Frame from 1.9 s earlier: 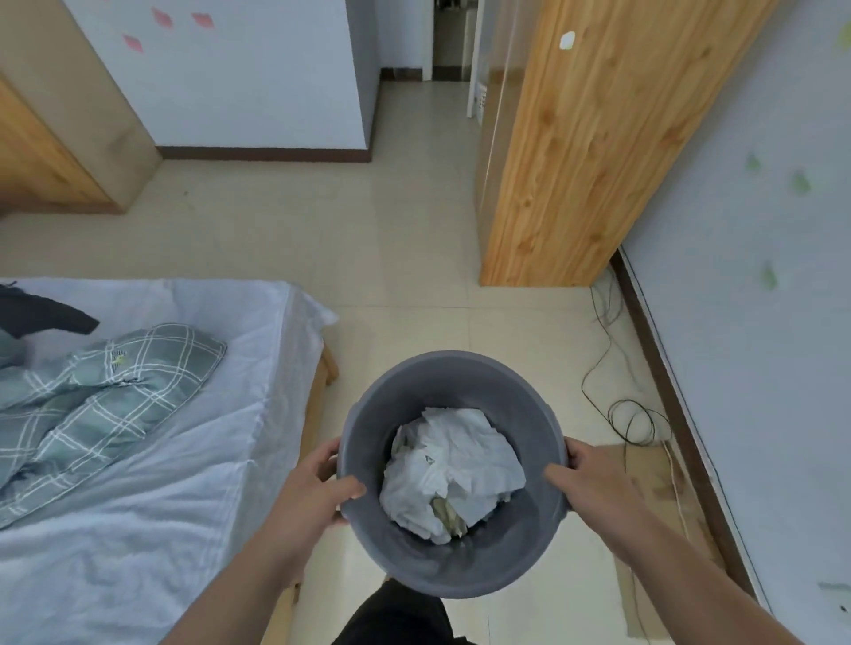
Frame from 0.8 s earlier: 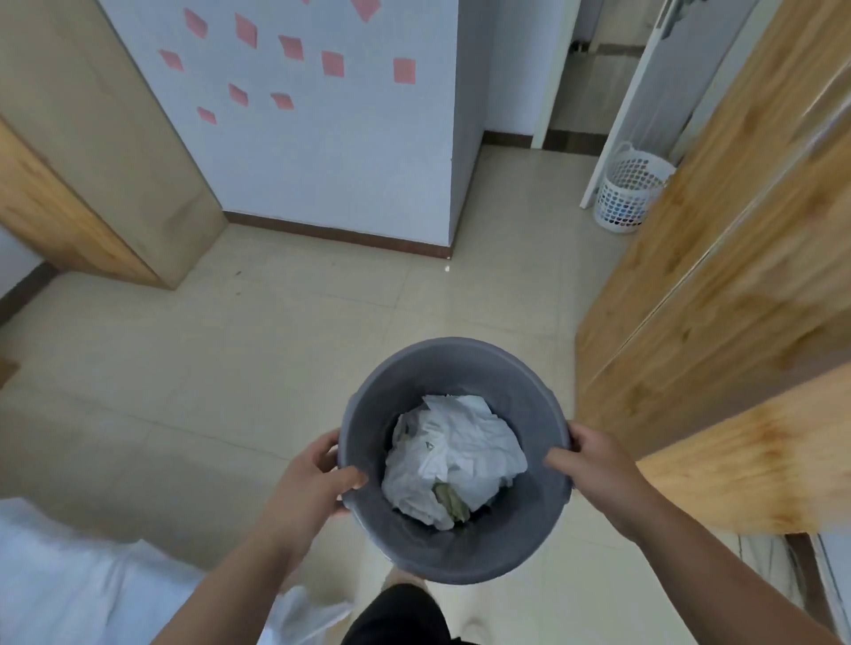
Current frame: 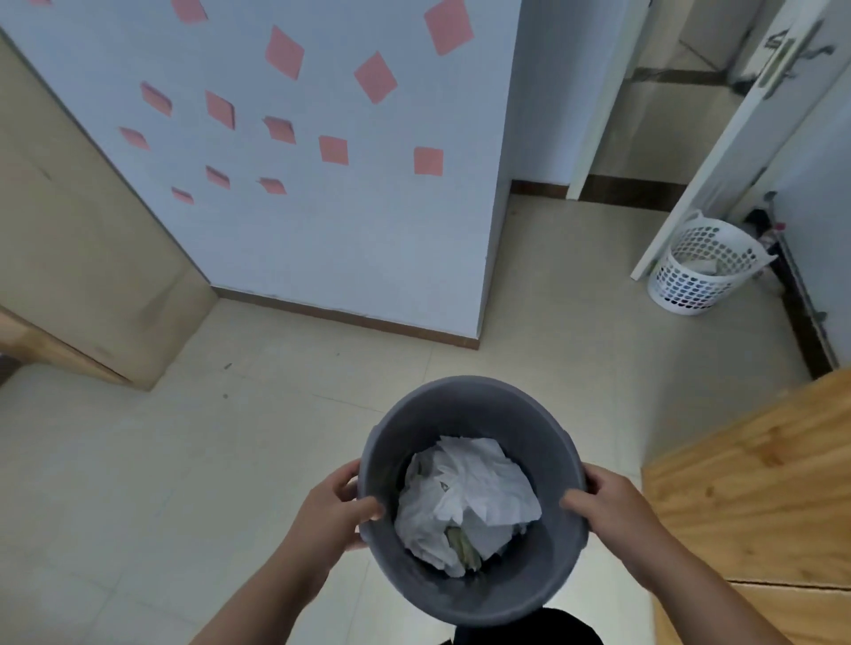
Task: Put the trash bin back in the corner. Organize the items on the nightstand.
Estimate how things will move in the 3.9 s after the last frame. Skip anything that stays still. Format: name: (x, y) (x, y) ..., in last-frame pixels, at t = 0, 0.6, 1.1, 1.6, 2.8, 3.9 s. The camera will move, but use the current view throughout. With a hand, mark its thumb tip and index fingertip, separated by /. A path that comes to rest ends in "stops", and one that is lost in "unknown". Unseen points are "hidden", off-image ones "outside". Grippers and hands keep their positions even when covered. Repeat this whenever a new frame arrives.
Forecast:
gray trash bin: (473, 500) (410, 298) (384, 281) (398, 333) (362, 262) hidden
left hand: (376, 522)/(389, 471) (350, 310)/(350, 290) (345, 293)/(346, 279) (369, 350)/(368, 337) (293, 329)/(296, 315) outside
right hand: (568, 505)/(552, 493) (472, 293)/(459, 286) (428, 281)/(421, 279) (429, 329)/(423, 325) (418, 271)/(419, 278) (126, 347)/(127, 353)

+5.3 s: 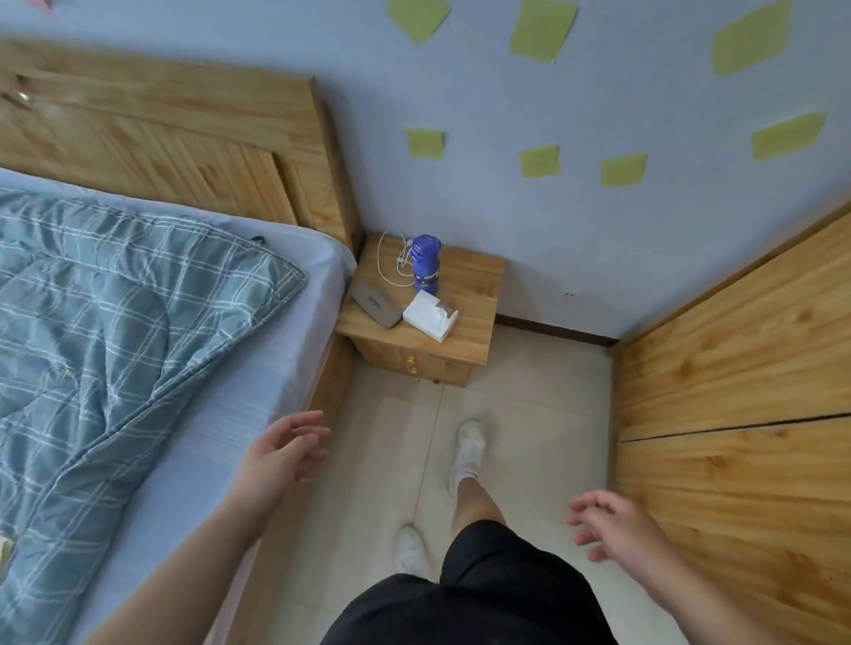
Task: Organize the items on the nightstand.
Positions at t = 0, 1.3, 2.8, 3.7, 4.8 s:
white tissue pack: (429, 315) (424, 313) (368, 240) stops
gray-brown glasses case: (376, 305) (375, 301) (362, 311) (366, 303) (409, 250)
left hand: (310, 444)/(321, 424) (389, 292)/(356, 295) (371, 304)/(349, 296) (379, 300)/(351, 288) (415, 259)/(396, 236)
right hand: (586, 515)/(573, 516) (421, 338)/(433, 305) (364, 242)/(380, 242) (363, 243)/(389, 242) (463, 326)/(463, 315)

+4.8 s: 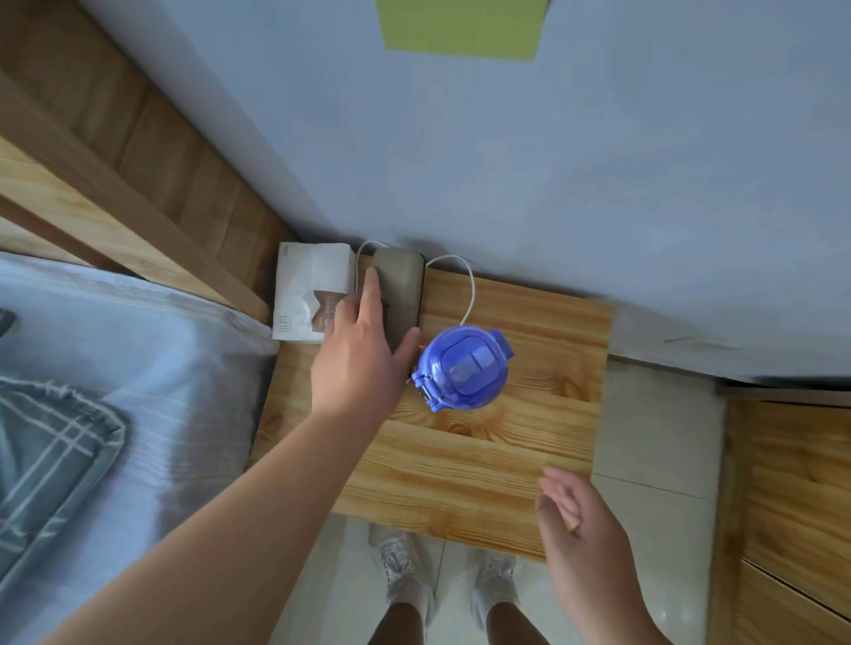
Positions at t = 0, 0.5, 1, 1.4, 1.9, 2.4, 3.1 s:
gray-brown glasses case: (398, 299) (387, 294) (395, 299) (395, 297) (384, 302) stops
blue water bottle: (460, 368) (460, 368) (460, 368) (430, 362) (549, 279) stops
left hand: (414, 326)/(365, 265) (406, 319)/(374, 246) (392, 327)/(381, 254) (374, 325)/(391, 254) (402, 316)/(371, 250) (395, 346)/(377, 293) (402, 351)/(378, 300)
right hand: (535, 505)/(532, 473) (537, 480)/(537, 452) (478, 444)/(505, 384) (398, 399)/(422, 346) (495, 310)/(521, 282) (493, 292)/(527, 266) (488, 306)/(535, 267)

